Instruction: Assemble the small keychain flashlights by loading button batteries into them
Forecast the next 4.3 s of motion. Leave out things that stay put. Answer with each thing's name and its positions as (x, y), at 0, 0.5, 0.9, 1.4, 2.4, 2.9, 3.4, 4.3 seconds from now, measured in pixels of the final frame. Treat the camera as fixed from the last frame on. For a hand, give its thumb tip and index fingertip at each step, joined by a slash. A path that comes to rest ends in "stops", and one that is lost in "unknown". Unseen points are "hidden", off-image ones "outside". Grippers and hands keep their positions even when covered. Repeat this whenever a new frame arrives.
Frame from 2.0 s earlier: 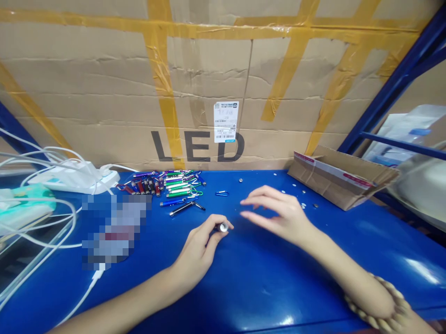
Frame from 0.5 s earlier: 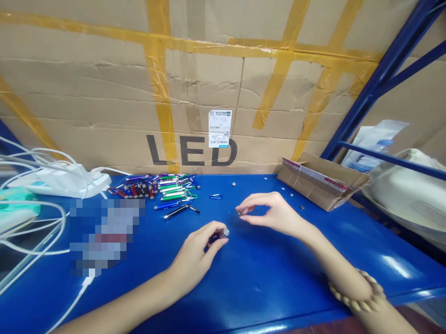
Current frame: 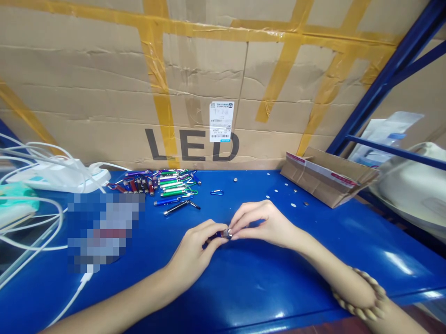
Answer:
blue flashlight body: (220, 236) (217, 234) (218, 229) (211, 223) (219, 228) (217, 227) (209, 220) (216, 228)
silver button battery: (306, 204) (306, 204) hidden hidden (227, 217) (222, 226) (220, 227) (221, 221)
left hand: (225, 235)/(232, 236) (223, 233)/(230, 234) (226, 231)/(228, 232) (213, 223)/(223, 224) (223, 229)/(229, 233) (220, 228)/(228, 231) (214, 221)/(217, 221) (222, 226)/(226, 234)
right hand: (234, 239)/(230, 237) (231, 239)/(225, 236) (273, 187)/(270, 182) (300, 203)/(300, 203) (230, 220)/(226, 206) (227, 228)/(219, 213) (223, 230)/(220, 227) (226, 221)/(224, 221)

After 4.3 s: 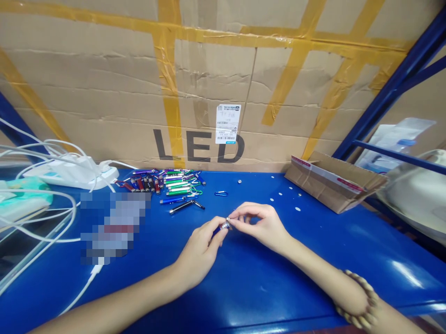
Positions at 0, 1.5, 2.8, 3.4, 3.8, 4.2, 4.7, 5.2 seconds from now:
blue flashlight body: (222, 227) (216, 225) (219, 224) (217, 225) (215, 223) (213, 224) (216, 220) (218, 221)
silver button battery: (240, 181) hidden (238, 184) (246, 185) (244, 187) (245, 187) (221, 217) (223, 217)
left hand: (227, 226)/(231, 234) (220, 224)/(224, 229) (222, 224)/(226, 228) (223, 225)/(227, 228) (223, 223)/(227, 225) (223, 223)/(226, 227) (218, 221)/(224, 229) (220, 221)/(226, 232)
right hand: (231, 221)/(229, 221) (236, 190)/(230, 185) (239, 184)/(237, 185) (250, 186)/(247, 186) (243, 188)/(243, 187) (243, 188)/(243, 186) (226, 218)/(212, 214) (239, 215)/(218, 216)

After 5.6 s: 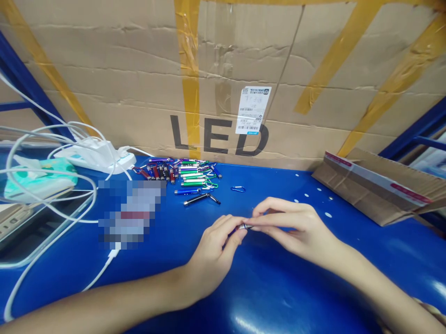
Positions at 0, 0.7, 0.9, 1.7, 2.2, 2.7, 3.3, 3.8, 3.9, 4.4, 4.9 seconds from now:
blue flashlight body: (238, 227) (237, 230) (238, 232) (236, 235) (237, 233) (245, 242) (236, 226) (248, 244) (248, 243) (241, 224) (222, 213)
blue end cap with carabiner: (238, 188) (238, 188) (238, 188) (238, 188) (238, 188) (238, 188) (238, 188) (237, 189) (238, 190) (247, 199) (251, 207)
left hand: (244, 227)/(253, 234) (242, 231)/(246, 229) (243, 233)/(244, 235) (242, 236)/(243, 240) (240, 234)/(241, 238) (241, 240)/(237, 255) (244, 227)/(241, 227) (256, 247)/(259, 244) (255, 246)/(257, 243) (245, 226)/(246, 234) (239, 210)/(231, 223)
right hand: (260, 224)/(243, 227) (257, 223)/(252, 228) (254, 225)/(250, 230) (255, 224)/(249, 232) (254, 230)/(246, 230) (246, 242)/(260, 261) (255, 211)/(254, 223) (243, 206)/(236, 190) (243, 206)/(237, 197) (247, 204)/(250, 204) (253, 200)/(256, 213)

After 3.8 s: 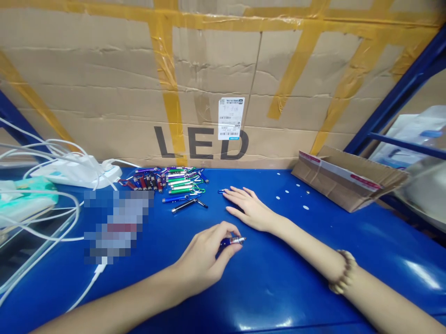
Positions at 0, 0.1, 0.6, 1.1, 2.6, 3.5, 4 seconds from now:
blue flashlight body: (231, 242) (231, 241) (224, 224) (206, 216) stops
blue end cap with carabiner: (223, 192) (224, 193) (233, 201) (236, 208) (223, 223) stops
left hand: (238, 244)/(241, 241) (237, 243)/(240, 240) (227, 226)/(229, 233) (221, 211)/(216, 225) (218, 213)/(210, 220) stops
right hand: (228, 208)/(222, 194) (228, 207)/(222, 200) (232, 205)/(236, 206) (236, 201)/(240, 213) (308, 192)/(306, 192) (364, 159)/(358, 155) (222, 238)/(214, 220)

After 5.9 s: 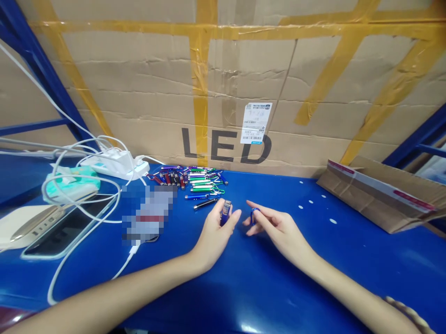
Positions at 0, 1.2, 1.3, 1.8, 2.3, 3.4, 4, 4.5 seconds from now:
blue flashlight body: (225, 214) (229, 215) (229, 216) (243, 234) (243, 226) (246, 231) (225, 215) (211, 206)
blue end cap with carabiner: (253, 217) (250, 224) (250, 225) (252, 233) (256, 217) (258, 213) (245, 208) (237, 206)
left hand: (242, 210)/(233, 215) (243, 211)/(244, 219) (243, 214)/(246, 222) (237, 224)/(250, 229) (255, 227)/(250, 238) (253, 218)/(251, 237) (206, 205)/(208, 198) (188, 198)/(186, 197)
right hand: (253, 211)/(242, 202) (252, 218)/(246, 232) (252, 223)/(250, 237) (250, 233)/(239, 240) (269, 216)/(250, 211) (263, 216)/(253, 211) (260, 200)/(251, 195) (222, 223)/(220, 180)

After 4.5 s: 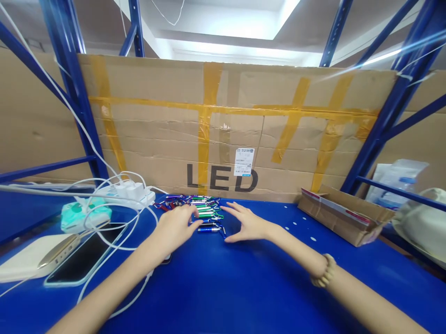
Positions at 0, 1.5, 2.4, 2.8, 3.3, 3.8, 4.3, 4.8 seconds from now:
pile of colorful keychain flashlights: (194, 207) (219, 210) (224, 209) (228, 212) stops
purple keychain flashlight: hidden hidden hidden hidden (218, 195) (218, 186) (210, 212) hidden
left hand: (201, 220)/(197, 220) (205, 250)/(208, 233) (231, 212)/(224, 203) unknown
right hand: (227, 242)/(222, 206) (195, 212)/(197, 206) (238, 206)/(239, 202) (247, 212)/(246, 209) (258, 210)/(253, 207) (260, 216)/(257, 212) (255, 220)/(256, 219) (257, 219)/(257, 218)

